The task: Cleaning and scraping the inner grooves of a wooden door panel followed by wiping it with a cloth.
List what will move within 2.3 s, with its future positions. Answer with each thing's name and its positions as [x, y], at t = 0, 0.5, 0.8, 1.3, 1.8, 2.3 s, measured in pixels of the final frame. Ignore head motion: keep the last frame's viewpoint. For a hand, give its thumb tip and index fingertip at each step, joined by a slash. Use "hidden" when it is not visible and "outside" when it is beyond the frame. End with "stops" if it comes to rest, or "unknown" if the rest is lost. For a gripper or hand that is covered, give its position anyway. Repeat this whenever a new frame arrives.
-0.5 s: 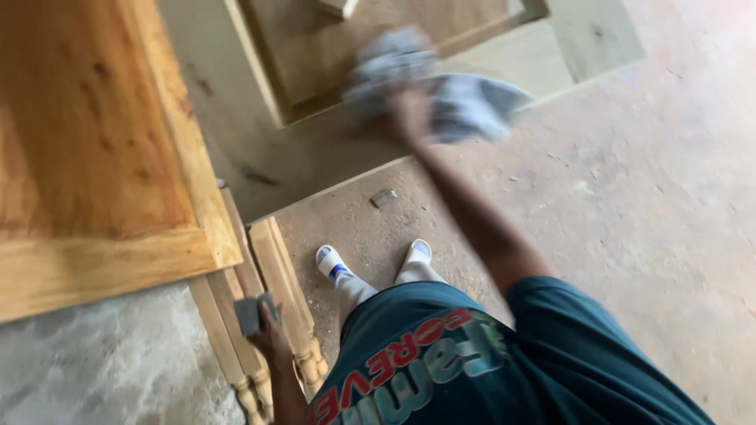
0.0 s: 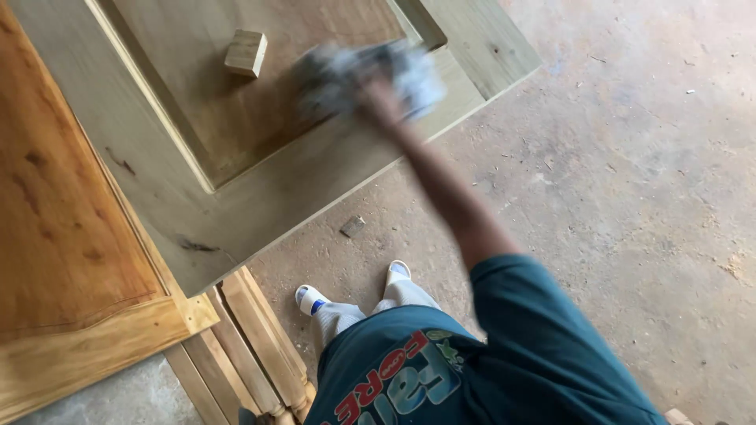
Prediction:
gray cloth: [369, 79] [663, 32] [456, 115] [570, 29] outside outside
flat metal scraper: [171, 384] [84, 385] [176, 210] [199, 232] [187, 272] [198, 272]
right hand: [360, 91]/[357, 72] [639, 13]/outside [431, 164]/[453, 108] [516, 35]/outside unknown

